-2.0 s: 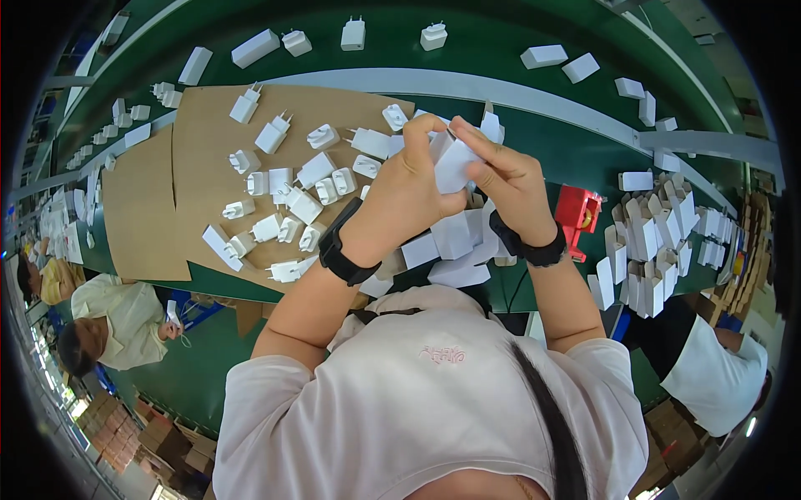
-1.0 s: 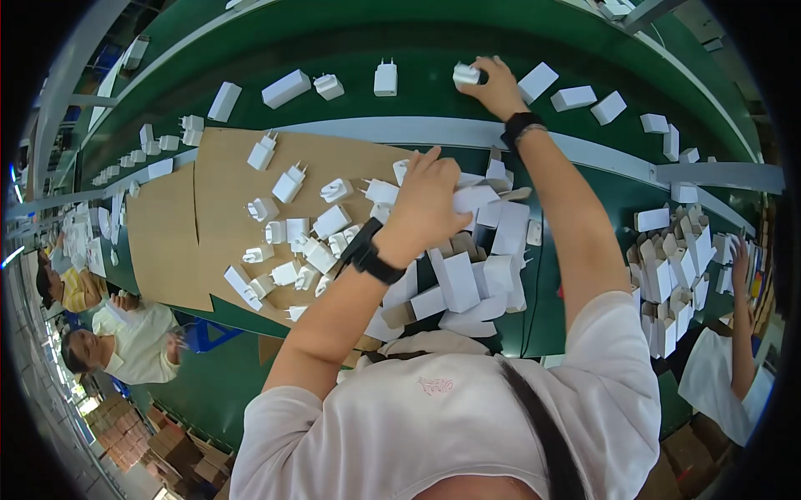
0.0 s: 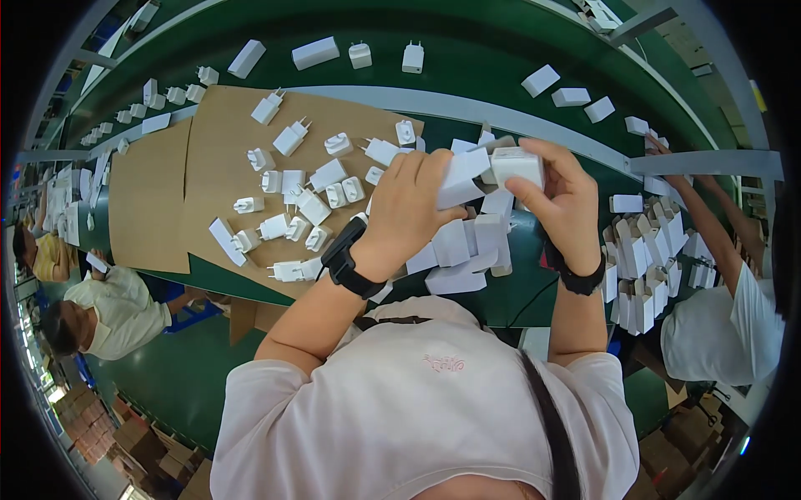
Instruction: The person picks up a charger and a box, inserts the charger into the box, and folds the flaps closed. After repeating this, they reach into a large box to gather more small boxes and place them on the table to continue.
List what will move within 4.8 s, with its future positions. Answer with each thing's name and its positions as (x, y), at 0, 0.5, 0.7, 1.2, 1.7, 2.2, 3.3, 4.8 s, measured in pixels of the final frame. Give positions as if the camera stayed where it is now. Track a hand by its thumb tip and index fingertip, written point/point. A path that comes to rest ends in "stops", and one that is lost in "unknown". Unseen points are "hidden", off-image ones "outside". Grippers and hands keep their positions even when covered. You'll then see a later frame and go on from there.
small white box: (461, 177) (468, 167) (471, 186) (456, 185) (474, 126) (588, 96) stops
small white box: hidden hidden hidden hidden hidden hidden (502, 202) (498, 173)
white plug charger: (412, 59) (412, 59) (412, 59) (412, 59) (412, 59) (452, 56) (535, 170) hidden
left hand: (459, 211)/(444, 153) (485, 204)/(454, 144) (491, 215)/(460, 156) (469, 214)/(443, 158) (455, 176)/(428, 131) (425, 178)/(403, 169) (500, 193)/(463, 129) (492, 207)/(476, 156)
right hand: (511, 184)/(538, 143) (498, 178)/(502, 146) (483, 181)/(474, 171) (482, 177)/(469, 156) (498, 117)/(495, 100) (443, 71)/(452, 50) (493, 182)/(508, 152) (508, 176)/(511, 151)

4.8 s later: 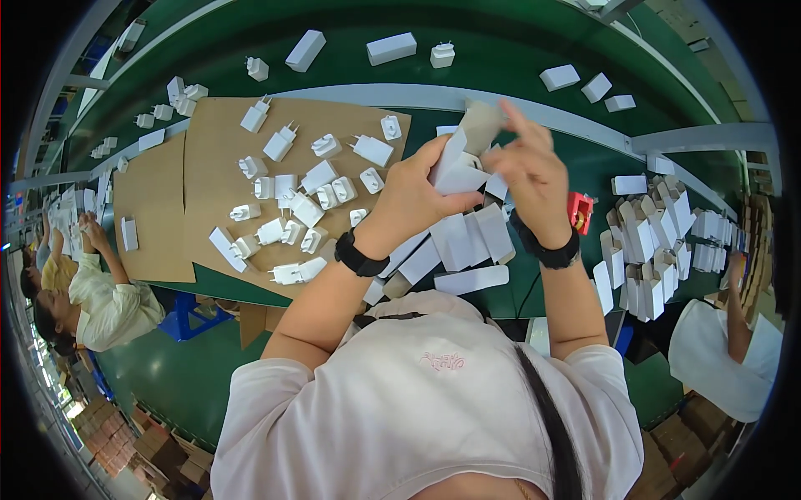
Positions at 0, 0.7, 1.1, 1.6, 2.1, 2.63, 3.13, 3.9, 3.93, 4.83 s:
small white box: (458, 165) (447, 177) (449, 179) (451, 142) (534, 67) (570, 71) stops
small white box: hidden hidden hidden hidden hidden (468, 173) (488, 138) (485, 148) (486, 151) (472, 172)
white plug charger: (442, 55) (442, 55) (442, 55) (442, 55) (442, 55) (537, 71) (607, 114) hidden hidden hidden
left hand: (478, 199)/(459, 147) (473, 210)/(442, 148) (475, 210)/(442, 149) (471, 186)/(436, 131) (446, 181)/(439, 147) (443, 165)/(446, 159) (459, 169)/(445, 136) (492, 176)/(467, 128) (498, 179)/(469, 123) (481, 213)/(461, 144)
right hand: (491, 166)/(493, 139) (479, 179)/(472, 156) (485, 168)/(476, 150) (473, 164)/(467, 136) (507, 74)/(517, 44) (532, 99)/(532, 80) (559, 157)/(576, 127) (503, 152)/(515, 117) (504, 152)/(511, 120) (500, 158)/(489, 136)

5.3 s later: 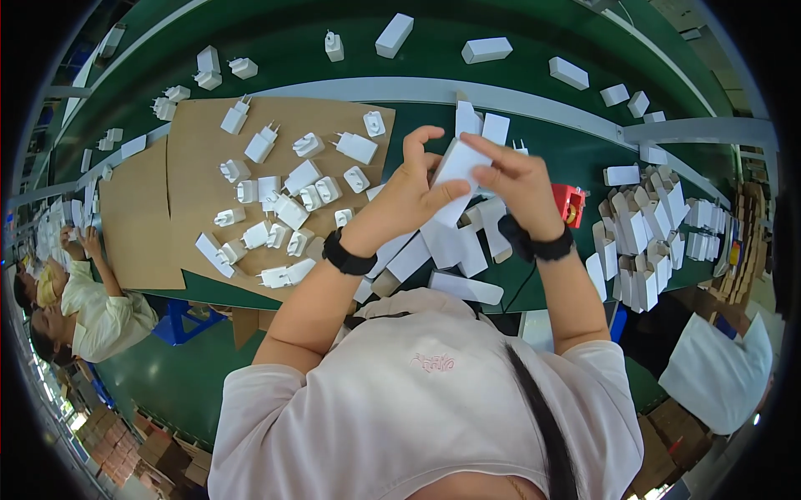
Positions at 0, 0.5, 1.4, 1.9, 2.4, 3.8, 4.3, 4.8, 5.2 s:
small white box: (458, 175) (532, 81) stops
small white box: hidden hidden (417, 149) (420, 162) (450, 194) (433, 180) (431, 167) (425, 166) (416, 168)
white plug charger: (334, 46) (334, 46) (447, 195) (523, 174) (488, 181) hidden hidden hidden hidden
left hand: (464, 186)/(436, 135) (421, 223)/(444, 210) (395, 144)/(395, 98) (444, 189)/(414, 150) (465, 221)/(445, 166) (463, 208)/(416, 146) (461, 195)/(416, 137) (449, 187)/(405, 139) (451, 191)/(394, 138)
right hand: (483, 165)/(475, 135) (468, 34)/(471, 5) (455, 236)/(434, 192) (509, 190)/(522, 153) (489, 186)/(502, 140) (466, 173)/(453, 154) (460, 164)/(451, 134) (466, 163)/(473, 144) (454, 179)/(453, 168)

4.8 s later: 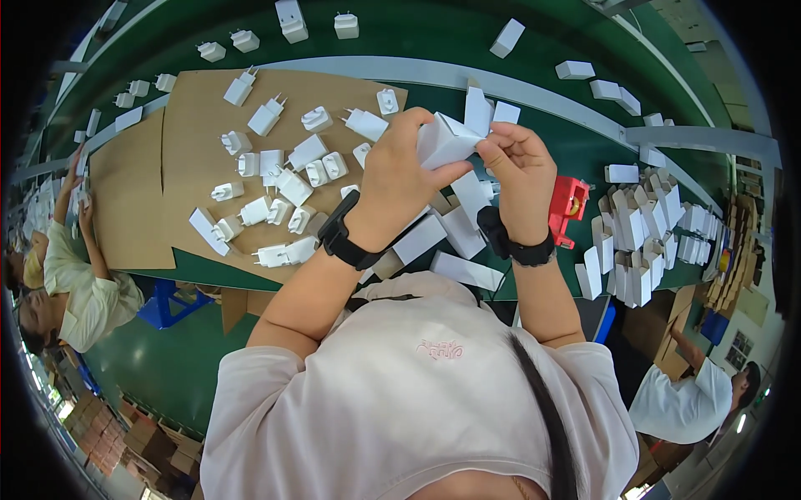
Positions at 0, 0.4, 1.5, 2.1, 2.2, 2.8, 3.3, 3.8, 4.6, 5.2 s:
small white box: (446, 142) (437, 144) (526, 37) stops
small white box: hidden hidden (417, 219) (421, 167) (426, 183) (435, 159) (449, 149) (458, 166) (442, 148) (485, 26)
small white box: (419, 239) (419, 239) (419, 239) (419, 239) (419, 239) (419, 239) (419, 239) (419, 239) (419, 239) (436, 230)
white plug charger: (347, 25) (347, 25) (384, 20) (492, 170) (500, 195) (526, 153) hidden hidden hidden hidden
white plug charger: (295, 31) (295, 31) (295, 31) (295, 31) (295, 31) (295, 31) (295, 31) (295, 31) (295, 31) (409, 25)
left hand: (465, 167)/(425, 115) (468, 170)/(413, 114) (413, 226)/(397, 199) (351, 147)/(403, 101) (387, 175)/(442, 147) (457, 198)/(447, 154) (474, 175)/(463, 124) (476, 181)/(463, 124) (447, 170)/(410, 125) (439, 244)/(428, 209)
right hand: (485, 144)/(492, 126) (471, 158)/(470, 148) (387, 31)/(399, 15) (502, 180)/(485, 154) (497, 213)/(492, 179) (514, 174)/(520, 122) (496, 167)/(500, 120) (494, 163)/(501, 136) (475, 117)/(464, 92) (414, 37)/(417, 14)

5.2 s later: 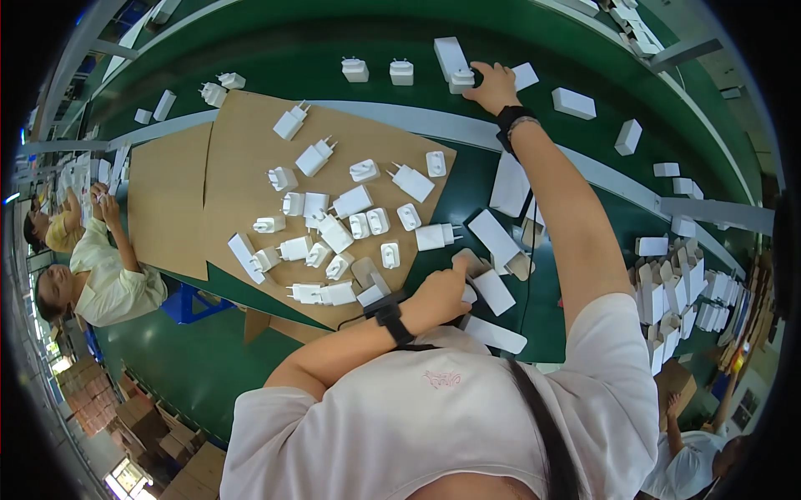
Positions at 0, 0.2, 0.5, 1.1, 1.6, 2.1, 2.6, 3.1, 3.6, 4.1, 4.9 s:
small white box: (466, 295) (451, 268) (391, 196) (440, 269) (467, 284) (506, 285) (523, 297) (539, 316) (526, 296) (572, 140) (629, 187)
white plug charger: (462, 79) (481, 84) (483, 233) (413, 393) (535, 422) (559, 342) hidden hidden hidden hidden hidden
white plug charger: (402, 72) (402, 72) (402, 72) (402, 72) (402, 72) (402, 72) (402, 72) (402, 72) (402, 72) (402, 72) (601, 119)
left hand: (467, 306)/(461, 271) (446, 260)/(436, 221) (361, 178)/(368, 157) (461, 262)/(432, 222) (475, 287)/(452, 238) (495, 288)/(488, 241) (501, 286)/(483, 228) (514, 312)/(503, 251) (509, 295)/(501, 236) (491, 290)/(479, 250) (474, 301)/(472, 287)
right hand: (465, 91)/(470, 66) (473, 94)/(480, 76) (515, 210)/(500, 172) (486, 278)/(476, 238) (550, 285)/(585, 246) (541, 283)/(561, 255) (523, 290)/(533, 251) (536, 294)/(534, 264) (528, 273)/(524, 244) (575, 128)/(575, 115) (583, 115)/(587, 88)

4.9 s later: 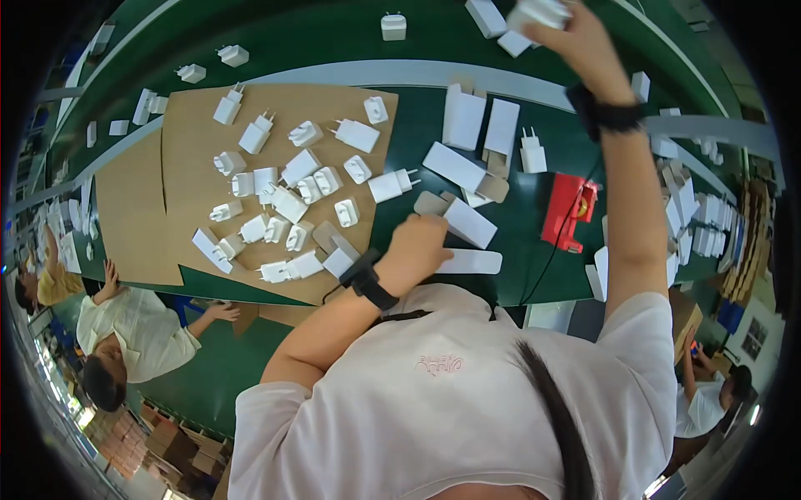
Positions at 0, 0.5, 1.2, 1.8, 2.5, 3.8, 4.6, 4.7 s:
small white box: (456, 169) (478, 176) (468, 191) (464, 188) (461, 201) (461, 180) hidden hidden
white plug charger: (541, 12) (585, 207) (497, 166) hidden hidden hidden hidden hidden
white plug charger: (393, 26) (393, 26) (393, 26) (393, 26) (393, 26) (393, 26) (503, 34) (503, 34)
left hand: (450, 250)/(445, 236) (464, 198)/(460, 160) (478, 222)/(447, 182) (482, 214)/(461, 155) (474, 226)/(439, 162) (475, 207)/(449, 147) (447, 221)/(475, 196) (450, 219)/(476, 192)
right hand: (535, 32)/(537, 8) (578, 230)/(586, 187) (509, 194)/(525, 176) (515, 202)/(508, 161) (492, 187)/(479, 161) (479, 198)/(477, 162) (504, 37)/(519, 27) (518, 36)/(531, 25)

